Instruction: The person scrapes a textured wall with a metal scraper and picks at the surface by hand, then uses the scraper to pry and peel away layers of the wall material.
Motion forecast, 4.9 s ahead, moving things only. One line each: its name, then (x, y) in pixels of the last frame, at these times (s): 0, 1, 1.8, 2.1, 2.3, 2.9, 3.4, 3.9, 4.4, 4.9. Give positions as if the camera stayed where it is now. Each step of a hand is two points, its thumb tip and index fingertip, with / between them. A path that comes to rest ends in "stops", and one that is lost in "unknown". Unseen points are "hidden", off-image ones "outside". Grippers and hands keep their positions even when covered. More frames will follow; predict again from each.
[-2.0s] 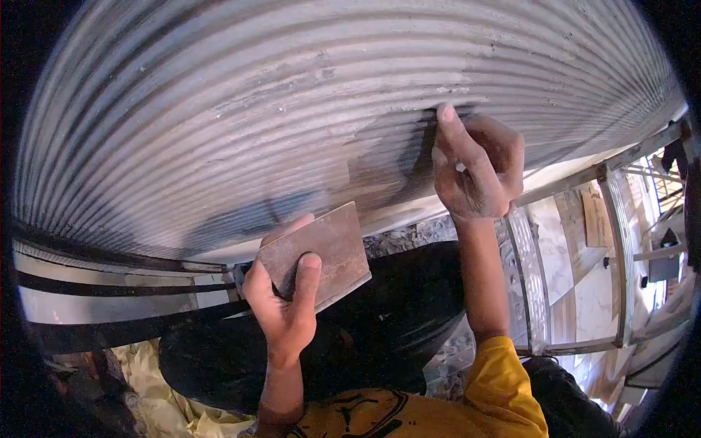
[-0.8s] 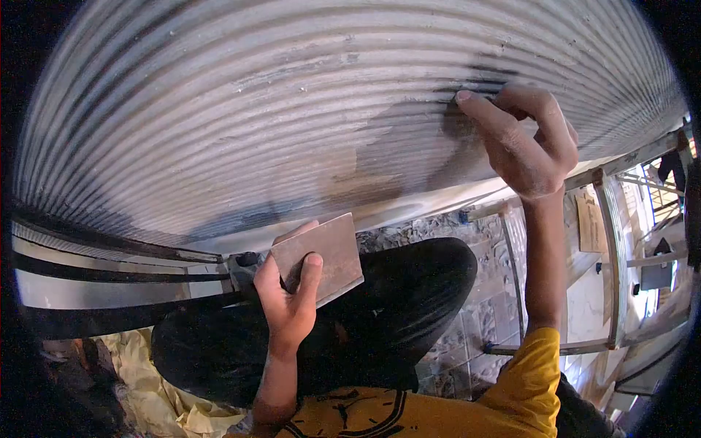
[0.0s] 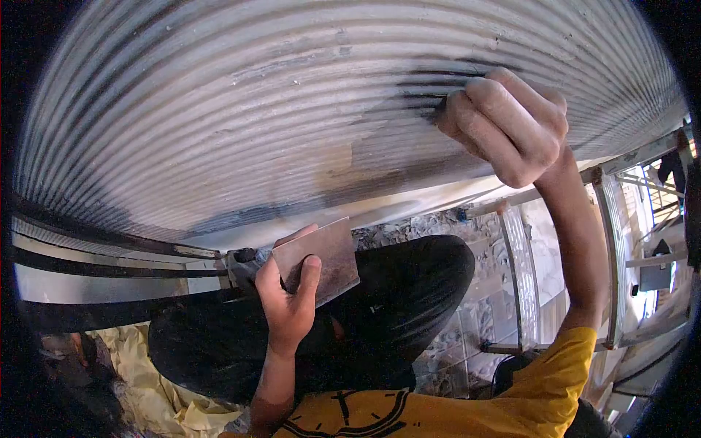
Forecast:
rusty flat metal scraper: (319, 264) (309, 268) (313, 274) (308, 283) (294, 282) (299, 278) (300, 279) (300, 282) (296, 281) (292, 281)
left hand: (315, 258)/(308, 234) (304, 265)/(297, 241) (308, 272)/(300, 248) (302, 279)/(296, 255) (287, 278)/(280, 256) (294, 274)/(287, 253) (296, 274)/(289, 253) (298, 276)/(290, 255) (292, 276)/(285, 255) (287, 274)/(280, 253)
right hand: (470, 123)/(466, 107) (480, 133)/(487, 115) (447, 145)/(445, 98) (451, 128)/(456, 96) (450, 96)/(465, 86) (445, 99)/(462, 91) (455, 115)/(460, 103) (441, 114)/(453, 111) (453, 112)/(459, 99) (434, 107)/(452, 106)

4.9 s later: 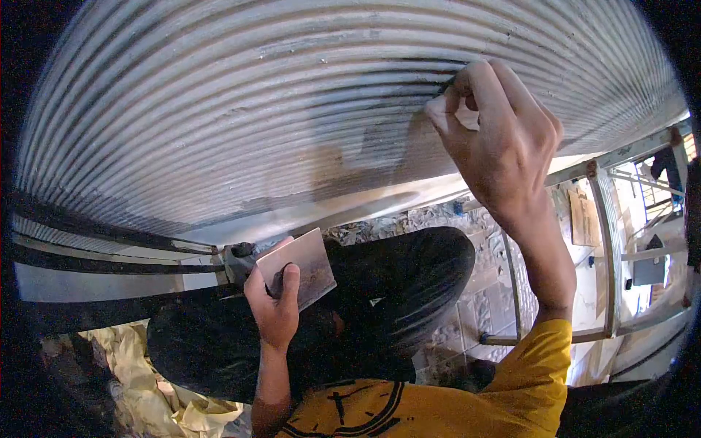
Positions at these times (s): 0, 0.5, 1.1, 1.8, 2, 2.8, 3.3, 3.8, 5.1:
rusty flat metal scraper: (298, 272) (383, 221) (515, 141) (524, 119) (534, 112) (529, 112) (530, 106) (521, 100) (491, 285)
left hand: (293, 264)/(285, 243) (362, 234)/(332, 206) (444, 165)/(456, 102) (431, 155)/(455, 105) (424, 154)/(449, 107) (426, 148)/(444, 101) (423, 149)/(446, 104) (420, 148)/(452, 111) (423, 146)/(445, 125)
right hand: (446, 95)/(465, 94) (420, 255)/(430, 216) (531, 155)/(540, 139) (542, 135)/(546, 113) (558, 133)/(562, 106) (549, 125)/(555, 107) (545, 116)/(552, 86) (540, 110)/(539, 75) (503, 288)/(508, 276)

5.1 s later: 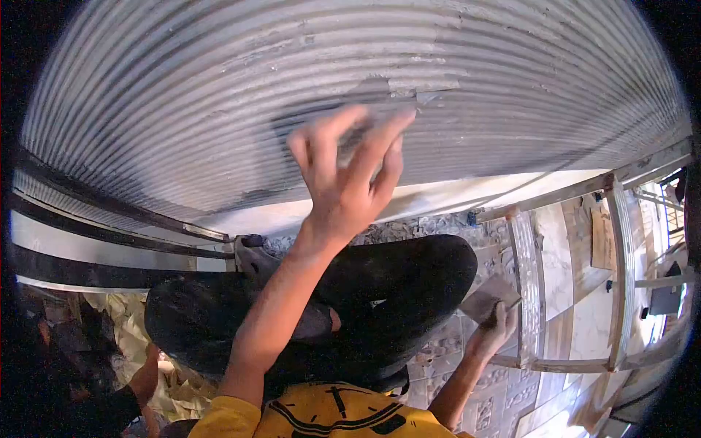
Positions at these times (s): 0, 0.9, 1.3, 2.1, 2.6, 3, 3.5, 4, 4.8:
rusty flat metal scraper: (490, 300) (503, 190) (474, 120) (463, 115) (458, 124) (465, 120) (463, 114) (466, 120) (441, 134)
left hand: (396, 145)/(410, 121) (373, 141)/(378, 126) (357, 113)/(374, 98) (350, 116)/(377, 98) (354, 116)/(370, 103) (355, 117)/(374, 98) (347, 123)/(379, 96) (357, 118)/(362, 96) (348, 130)/(368, 109)
right hand: (502, 305)/(510, 292) (526, 193)/(536, 176) (503, 111)/(519, 93) (485, 108)/(500, 88) (479, 121)/(494, 107) (494, 116)/(509, 106) (488, 104)/(505, 89) (496, 104)/(506, 94) (466, 120)/(477, 116)

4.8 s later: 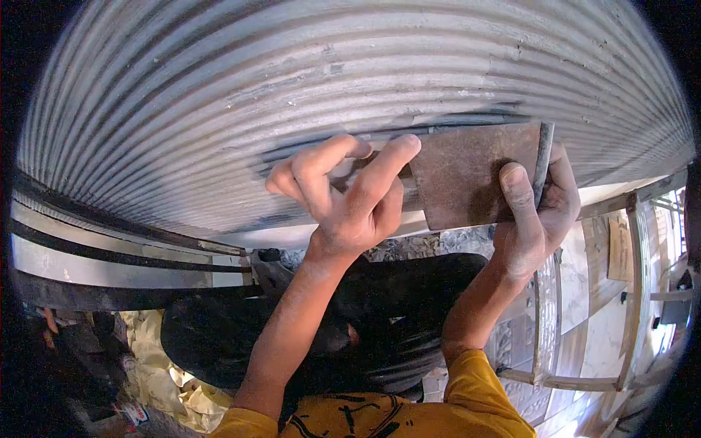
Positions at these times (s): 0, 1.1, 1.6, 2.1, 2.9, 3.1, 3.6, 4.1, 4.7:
rusty flat metal scraper: (480, 175) (481, 178) (469, 180) (459, 182) (438, 186) (406, 215) (383, 200) (363, 183) (358, 171)
left hand: (376, 166)/(400, 146) (403, 175)/(393, 130) (395, 180)/(400, 133) (410, 187)/(397, 134) (376, 187)/(354, 144) (372, 196)/(388, 168) (371, 173)/(322, 123) (342, 179)/(274, 140) (334, 165)/(272, 140)
right hand: (510, 164)/(518, 153) (516, 162)/(524, 155) (501, 171)/(512, 158) (492, 179)/(509, 158) (467, 183)/(492, 173) (456, 190)/(472, 163) (445, 165)/(464, 142) (423, 152)/(438, 138) (417, 143)/(434, 136)

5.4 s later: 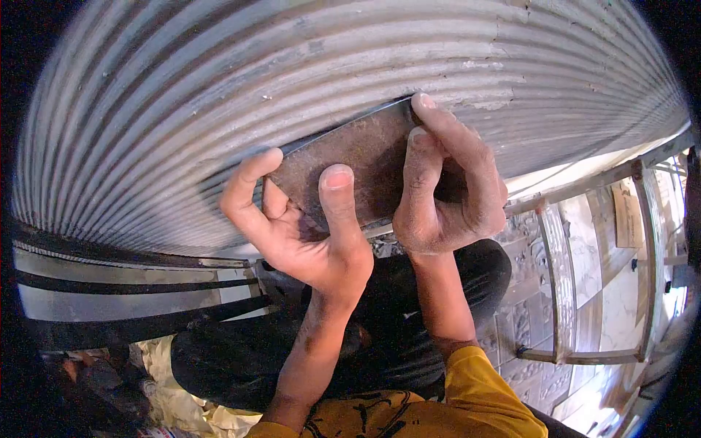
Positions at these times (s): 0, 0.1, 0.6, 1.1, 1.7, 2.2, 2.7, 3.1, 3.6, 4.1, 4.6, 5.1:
rusty flat metal scraper: (350, 171) (350, 174) (356, 182) (339, 198) (360, 169) (361, 167) (362, 163) (365, 161) (340, 162) (361, 167) (372, 173) (369, 162)
left hand: (337, 166)/(263, 151) (335, 168)/(263, 154) (335, 178)/(268, 170) (305, 204)/(250, 200) (329, 166)/(269, 150) (327, 166)/(263, 149) (334, 158)/(273, 146) (339, 156)/(273, 134) (303, 164)/(255, 152) (332, 165)/(278, 147) (346, 176)/(291, 157) (340, 167)/(286, 145)
right hand: (429, 129)/(428, 104) (431, 133)/(430, 103) (435, 154)/(480, 141) (392, 172)/(401, 138) (420, 134)/(430, 115) (428, 130)/(443, 110) (433, 129)/(447, 110) (442, 131)/(453, 118) (423, 126)/(435, 105) (438, 130)/(458, 104) (449, 141)/(456, 113) (441, 123)/(456, 117)

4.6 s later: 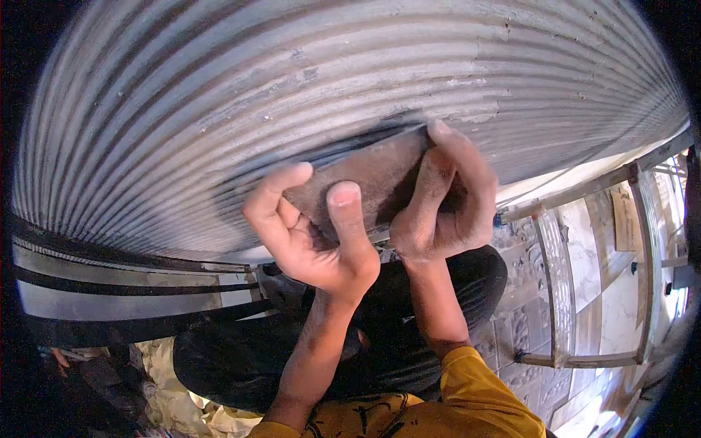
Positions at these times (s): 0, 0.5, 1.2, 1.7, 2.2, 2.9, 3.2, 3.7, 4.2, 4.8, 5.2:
rusty flat metal scraper: (364, 184) (361, 174) (352, 179) (352, 180) (353, 178) (354, 180) (341, 176) (357, 178) (346, 190) (434, 195) (435, 177)
left hand: (340, 187)/(291, 169) (335, 179)/(285, 158) (327, 183)/(281, 166) (328, 183)/(282, 165) (329, 180)/(287, 163) (334, 184)/(296, 165) (318, 182)/(279, 164) (333, 181)/(291, 164) (326, 188)/(286, 172) (394, 197)/(351, 188) (397, 189)/(362, 173)
right hand: (436, 154)/(442, 127) (428, 136)/(443, 130) (410, 143)/(423, 133) (420, 142)/(429, 129) (424, 134)/(430, 123) (422, 140)/(430, 127) (401, 130)/(408, 121) (422, 138)/(434, 126) (421, 148)/(410, 132) (468, 185)/(489, 173) (459, 143)/(490, 154)

